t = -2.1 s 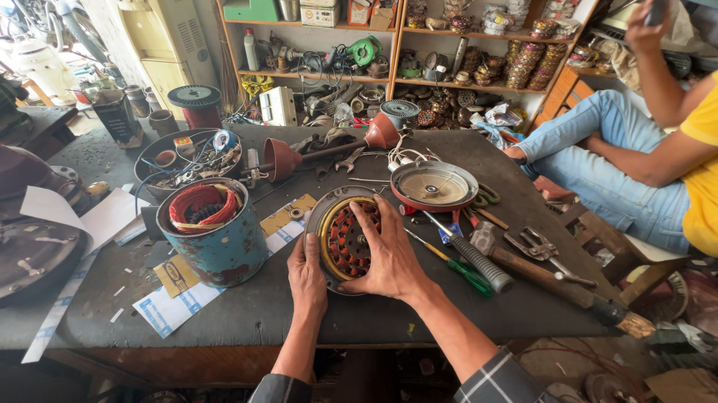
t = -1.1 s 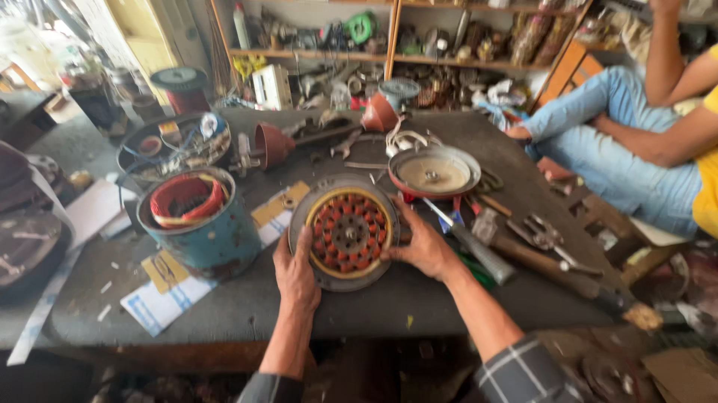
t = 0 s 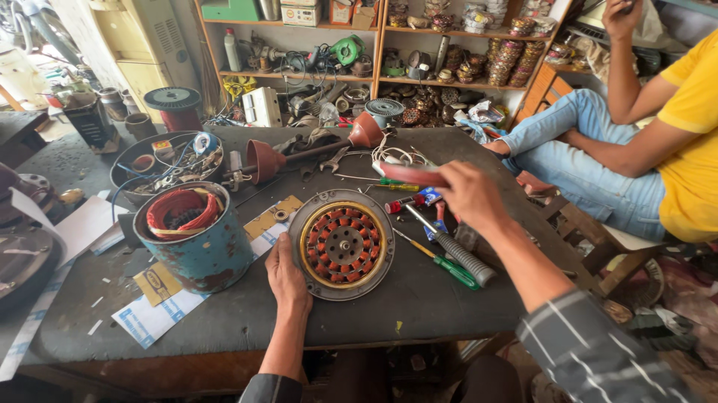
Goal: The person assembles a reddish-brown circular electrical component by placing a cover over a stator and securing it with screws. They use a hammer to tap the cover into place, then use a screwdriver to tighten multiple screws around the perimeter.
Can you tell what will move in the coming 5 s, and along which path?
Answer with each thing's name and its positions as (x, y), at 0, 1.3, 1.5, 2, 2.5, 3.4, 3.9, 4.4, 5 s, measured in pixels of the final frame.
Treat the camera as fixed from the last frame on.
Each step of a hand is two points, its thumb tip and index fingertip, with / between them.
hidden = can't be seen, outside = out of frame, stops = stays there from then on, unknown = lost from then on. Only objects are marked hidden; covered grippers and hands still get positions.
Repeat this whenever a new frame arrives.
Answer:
reddish-brown fan motor housing with stator and shaft: (342, 244) hidden hidden hidden hidden hidden hidden (372, 242) (406, 294)
round reddish-brown motor cover: (415, 175) (350, 247) (348, 248) (346, 244) (349, 244) (350, 243) (350, 245) (389, 269) (414, 329)
red-headed mallet with grey grip: (444, 241) (444, 241) (444, 241) (444, 241) (444, 241) (410, 305) (428, 297) (489, 241) (504, 291)
left hand: (280, 237)/(300, 231) (289, 244)/(298, 220) (299, 241)/(295, 221) (308, 240)/(293, 217) (325, 243)/(292, 216) (324, 244)/(294, 215) (328, 247)/(293, 216) (373, 291)/(334, 228) (385, 347)/(378, 277)
right hand: (436, 190)/(436, 173) (386, 213)/(382, 196) (379, 212)/(378, 195) (370, 196)/(363, 185) (369, 207)/(366, 184) (424, 346)/(425, 305) (437, 342)/(440, 305) (498, 265)/(502, 230) (435, 335)/(457, 264)

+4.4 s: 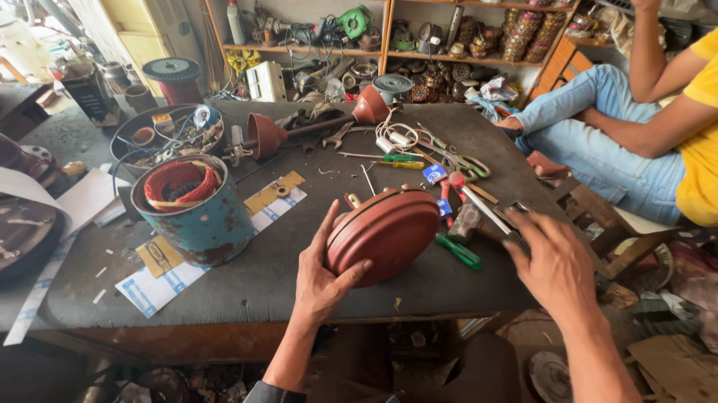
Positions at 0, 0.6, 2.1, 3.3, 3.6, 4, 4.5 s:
reddish-brown fan motor housing with stator and shaft: (372, 215) (405, 268) (393, 296) (382, 296) stops
round reddish-brown motor cover: (388, 243) (411, 303) (392, 344) (384, 341) stops
red-headed mallet with grey grip: (494, 218) (506, 268) stops
left hand: (372, 264)/(334, 200) (382, 319)/(377, 250) (347, 338)/(362, 275) (355, 335)/(352, 265) (370, 342)/(366, 274) (375, 342)/(370, 276) (366, 338)/(373, 274)
right hand: (501, 243)/(508, 207) (432, 309)/(459, 240) (396, 352)/(466, 269) (380, 352)/(424, 290) (378, 350)/(422, 294) stops

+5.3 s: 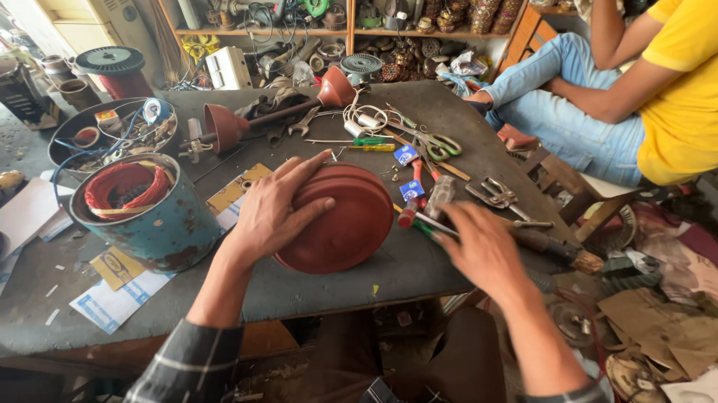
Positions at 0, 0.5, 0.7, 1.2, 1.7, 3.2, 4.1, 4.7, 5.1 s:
reddish-brown fan motor housing with stator and shaft: (332, 172) hidden hidden hidden (348, 192) (335, 256) stops
round reddish-brown motor cover: (335, 223) (332, 211) (334, 210) (335, 210) (349, 233) hidden hidden hidden hidden
red-headed mallet with grey grip: (469, 241) (448, 240) (409, 257) (412, 258) (469, 212) (467, 207) stops
small metal screw: hidden hidden hidden hidden hidden hidden hidden (385, 264) (370, 281)
left hand: (332, 203)/(325, 148) (332, 183)/(332, 140) (338, 183)/(339, 138) (337, 182)/(333, 139) (337, 234)/(325, 155) (347, 291)/(364, 257) (363, 302)/(314, 248) (359, 300)/(326, 251) (358, 300)/(324, 252)
right hand: (435, 236)/(440, 203) (457, 260)/(466, 255) (403, 263)/(415, 251) (415, 262)/(418, 250) (465, 226)/(476, 222) (383, 230)/(381, 217) (378, 184)/(377, 179) (391, 269)/(389, 256) (376, 287)/(375, 276)

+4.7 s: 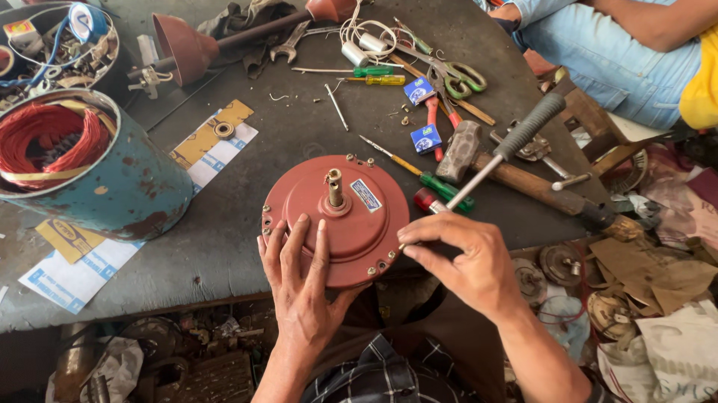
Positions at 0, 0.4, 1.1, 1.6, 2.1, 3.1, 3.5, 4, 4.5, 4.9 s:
small metal screw: (402, 245) (381, 264) (378, 269) hidden hidden hidden hidden hidden hidden hidden
left hand: (365, 279)/(325, 225) (364, 279)/(323, 226) (362, 283)/(325, 225) (370, 295)/(326, 225) (367, 290)/(324, 221) (365, 292)/(322, 220) (363, 292)/(321, 218) (364, 279)/(317, 202) (361, 272)/(318, 193) (360, 277)/(321, 202)
right hand: (409, 251)/(407, 236) (389, 271)/(389, 259) (386, 276)/(381, 265) (384, 276)/(387, 268) (378, 274)/(381, 272) (378, 291)/(377, 282) (380, 287)/(380, 279) (384, 270)/(382, 261) (380, 270)/(380, 263) (378, 279)/(382, 266)

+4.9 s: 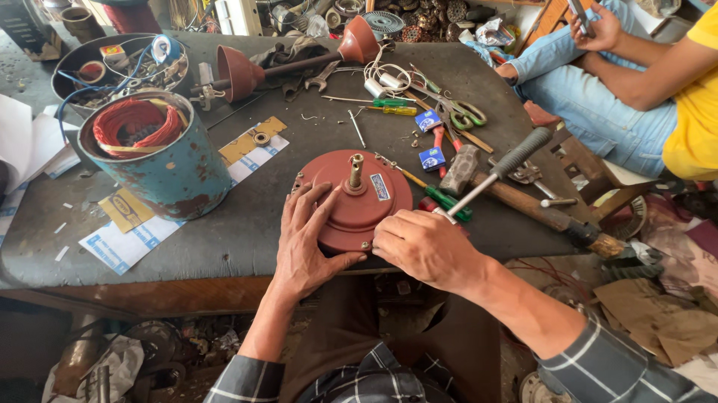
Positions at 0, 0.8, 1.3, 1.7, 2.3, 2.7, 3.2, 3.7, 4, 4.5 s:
green-handled screwdriver with yellow sleeve: (429, 190) (429, 190) (431, 169) (487, 148) (401, 249) (436, 221) (442, 243) (429, 245) (422, 251) (412, 256)
small metal screw: hidden (375, 241) (375, 241) (375, 241) (393, 223) (407, 210) (409, 230) (398, 230) (388, 233) (377, 237)
right hand: (379, 253)/(383, 242) (450, 187)/(449, 186) (438, 191)/(446, 172) (523, 135)/(524, 118) (386, 258)/(373, 235) (408, 218)/(409, 200) (412, 234)/(414, 220) (401, 235)/(402, 221) (394, 240)/(394, 226) (384, 242)/(385, 232)

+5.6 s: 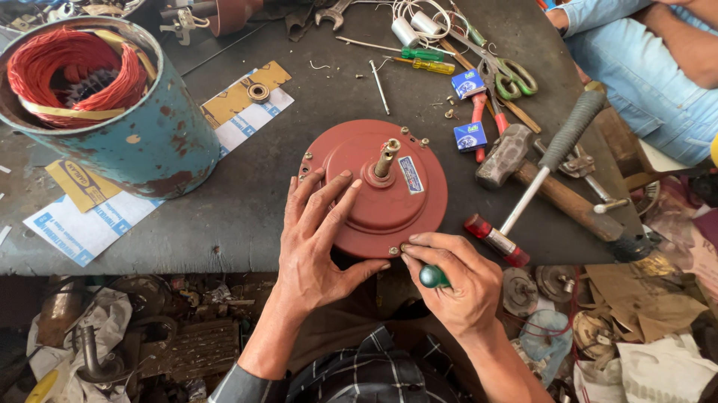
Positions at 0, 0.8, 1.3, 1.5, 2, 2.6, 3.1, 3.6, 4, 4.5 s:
green-handled screwdriver with yellow sleeve: (433, 275) (595, 207) (487, 189) (482, 188) (462, 199) (476, 207) (472, 211) (487, 218) (484, 223) (499, 229)
right hand: (406, 255)/(411, 247) (650, 196)/outside (535, 140)/(564, 85) (526, 149)/(553, 92) (488, 172)/(503, 92) (447, 211)/(488, 97) (459, 219)/(490, 103) (471, 220)/(526, 109) (453, 225)/(504, 127) (466, 226)/(554, 141)

